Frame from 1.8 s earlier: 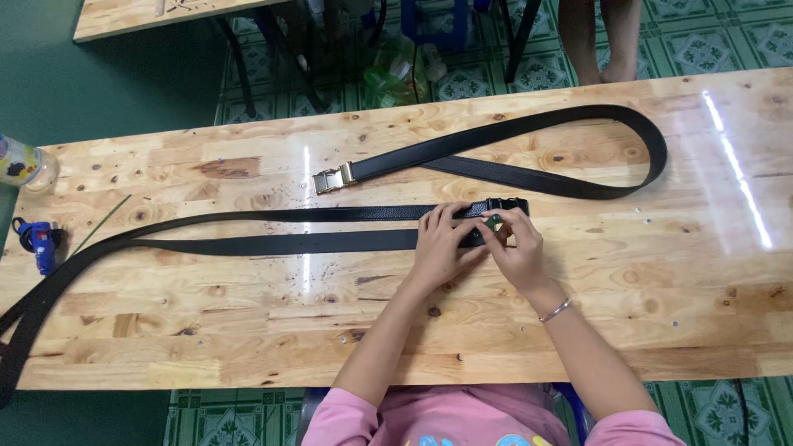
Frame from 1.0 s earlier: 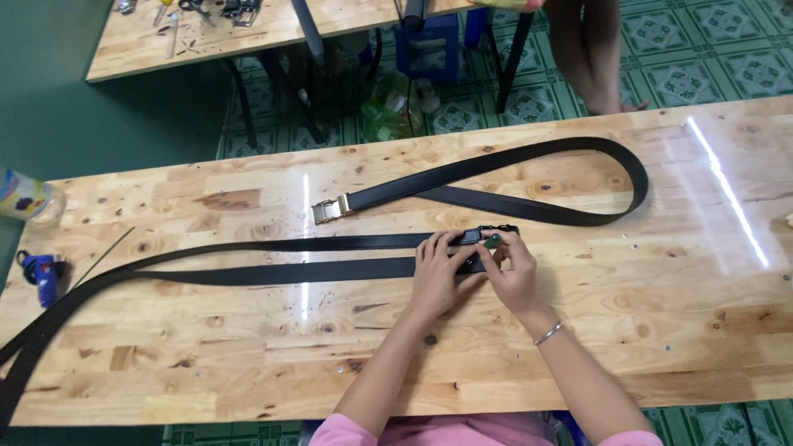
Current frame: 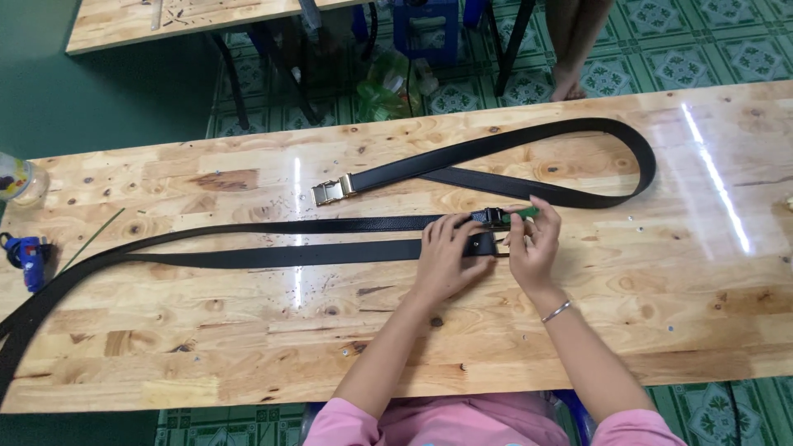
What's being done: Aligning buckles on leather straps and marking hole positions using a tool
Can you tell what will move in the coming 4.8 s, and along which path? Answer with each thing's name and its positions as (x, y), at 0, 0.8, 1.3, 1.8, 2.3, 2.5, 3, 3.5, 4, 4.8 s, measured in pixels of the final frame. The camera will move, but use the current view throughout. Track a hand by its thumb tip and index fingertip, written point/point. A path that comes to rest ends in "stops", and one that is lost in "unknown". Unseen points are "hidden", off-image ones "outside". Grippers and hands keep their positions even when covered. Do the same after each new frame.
black belt with pin buckle: (245, 258) (276, 253) (279, 251) (280, 249) (269, 249) (266, 250) (260, 258) (263, 264) stops
right hand: (517, 216)/(533, 197) (507, 211)/(503, 200) (515, 206)/(510, 197) stops

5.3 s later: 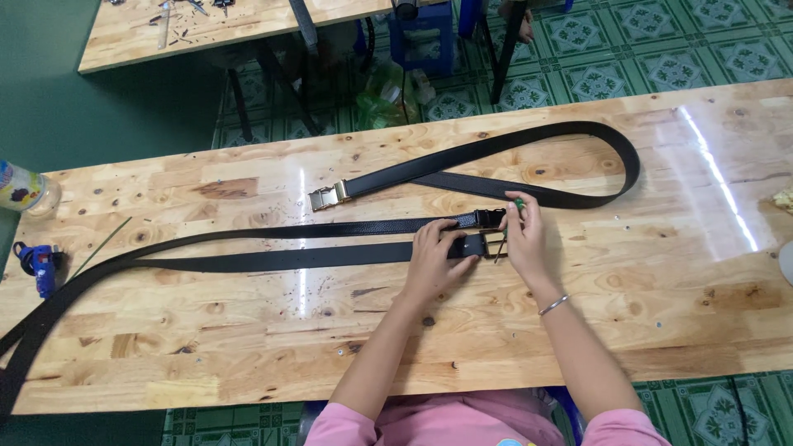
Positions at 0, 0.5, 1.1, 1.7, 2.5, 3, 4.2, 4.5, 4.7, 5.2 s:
green-handled screwdriver: (512, 219) (530, 212) (529, 215) (524, 216) (513, 221) (514, 220) (533, 217) (519, 220) (511, 221) (499, 227)
left hand: (475, 259)/(463, 237) (475, 259)/(463, 237) (476, 259)/(464, 236) (474, 255)/(472, 249) outside outside (462, 255)/(452, 226) (466, 260)/(458, 230) (466, 260)/(459, 237) (467, 257)/(461, 236)
right hand: (514, 206)/(508, 194) (528, 203)/(522, 192) (520, 206)/(513, 195) (515, 214)/(509, 202) (507, 221)/(501, 207) (507, 221)/(501, 208) (533, 205)/(522, 197) (535, 201)/(525, 198) (525, 203)/(514, 203) (496, 219)/(491, 215)

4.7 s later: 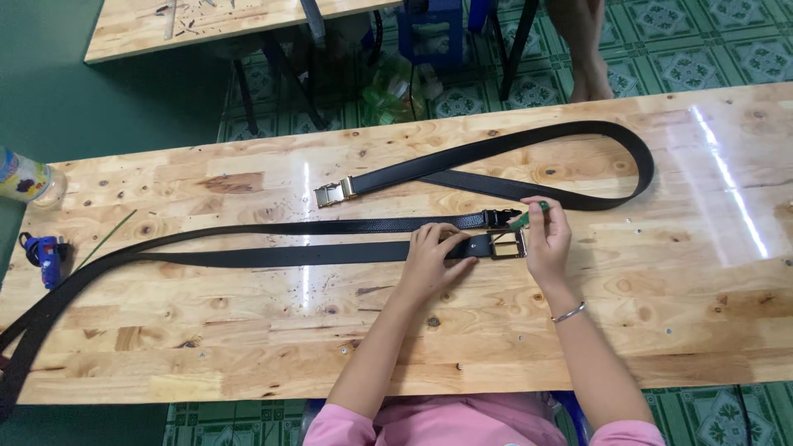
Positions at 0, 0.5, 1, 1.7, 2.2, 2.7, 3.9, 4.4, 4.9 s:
green-handled screwdriver: (520, 222) (508, 228) (520, 210) (575, 204) (576, 208) (560, 209) (544, 229) stops
black belt with pin buckle: (252, 258) (253, 257) (257, 256) (275, 250) (277, 253) (281, 256) stops
left hand: (473, 260)/(466, 237) (474, 258)/(468, 236) (475, 258)/(470, 235) (474, 263)/(492, 242) (471, 260)/(488, 243) (481, 258)/(486, 246) (496, 262)/(504, 246) (499, 261)/(510, 242) (491, 263)/(504, 243)
right hand: (535, 204)/(524, 203) (505, 219)/(500, 215) (514, 206)/(511, 213) (585, 188)/(571, 190) (587, 191)/(570, 193) (569, 193)/(555, 197) (521, 236)/(528, 238) (523, 240)/(529, 241) (523, 234)/(528, 234)

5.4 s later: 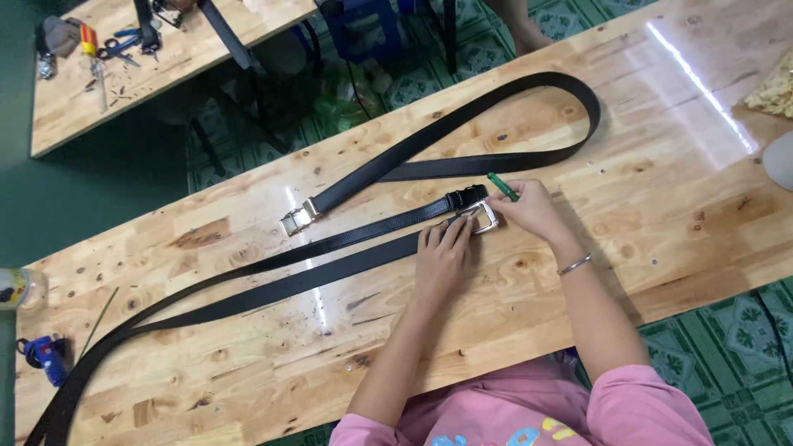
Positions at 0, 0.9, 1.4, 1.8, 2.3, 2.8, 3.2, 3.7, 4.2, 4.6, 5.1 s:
black belt with pin buckle: (260, 296) (268, 288) (269, 293) (274, 290) stops
left hand: (463, 244)/(471, 220) (462, 241)/(472, 218) (472, 219)/(473, 208) (475, 216)/(474, 215) (473, 212)/(472, 216) (468, 219)/(466, 207) (482, 208)/(483, 198) (483, 205)/(489, 197) (485, 211)/(487, 209) (486, 221)/(485, 204) (488, 227)/(485, 204)
right hand: (486, 206)/(491, 203) (486, 206)/(490, 199) (487, 206)/(489, 201) (489, 201)/(494, 196) (488, 202)/(494, 194) (490, 201)/(492, 193) (490, 198)/(494, 191) (489, 195)/(494, 190) (486, 195)/(490, 189) (491, 209)/(495, 205) (496, 218)/(504, 220)

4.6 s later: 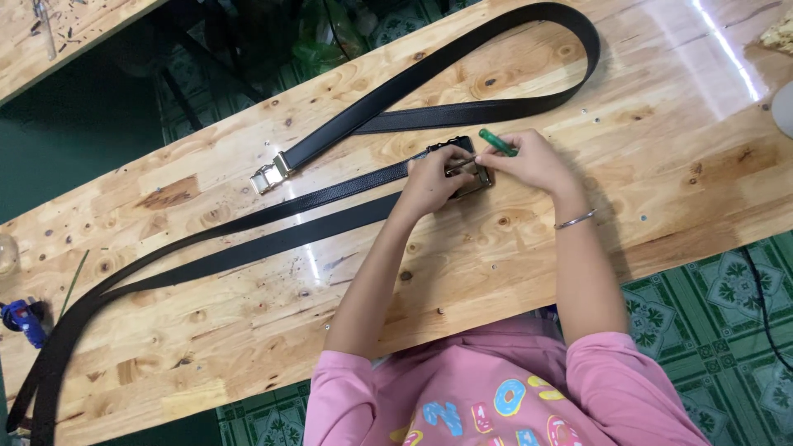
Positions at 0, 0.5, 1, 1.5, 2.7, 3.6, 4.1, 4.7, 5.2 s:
green-handled screwdriver: (501, 145) (495, 157) (506, 143) (504, 144) (457, 151) (443, 160) (438, 170) (514, 53) (497, 56)
black belt with pin buckle: (244, 253) (247, 255) (247, 255) (243, 256) (231, 258) (231, 258) (228, 259) (218, 265) (218, 265)
left hand: (470, 175)/(470, 156) (473, 181)/(470, 157) (471, 197)/(463, 184) (469, 196)/(464, 182) (453, 204)/(429, 182) (452, 204)/(426, 186) (448, 208)/(425, 187) (499, 239)/(461, 194) (527, 257)/(548, 257)
right hand: (476, 162)/(482, 158) (482, 172)/(491, 175) (490, 151)/(495, 154) (486, 166)/(489, 154) (444, 147)/(446, 159) (430, 167)/(433, 140) (425, 171)/(423, 151) (505, 50)/(539, 25) (503, 44)/(531, 23)

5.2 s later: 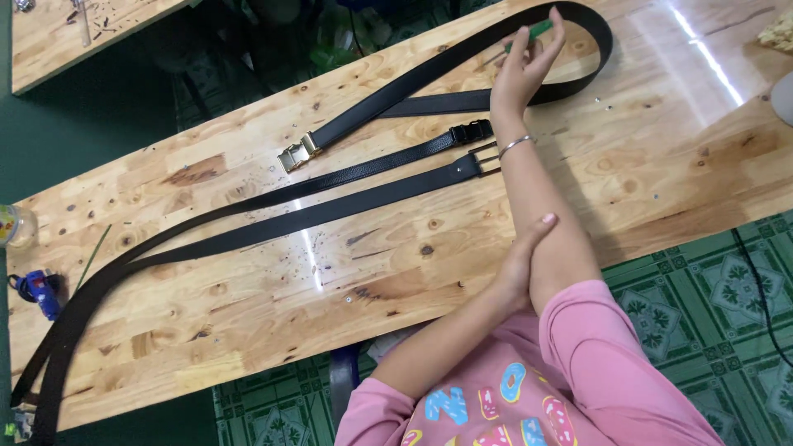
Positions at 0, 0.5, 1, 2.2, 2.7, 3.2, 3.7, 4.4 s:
green-handled screwdriver: (520, 41) (538, 58) (573, 60) (575, 80) stops
black belt with gold clasp buckle: (488, 36) (488, 36) (488, 36) (488, 36) (488, 36) (488, 36) (484, 39) (493, 19)
left hand: (551, 219)/(568, 224) (570, 202)/(586, 204) (653, 275)/(654, 252) unknown
right hand: (527, 30)/(553, 11) (543, 51)/(567, 29) (569, 48)/(575, 27) (578, 68)/(585, 47) (577, 68)/(585, 45) (579, 71)/(587, 51) (574, 72)/(584, 50) (577, 67)/(598, 45)

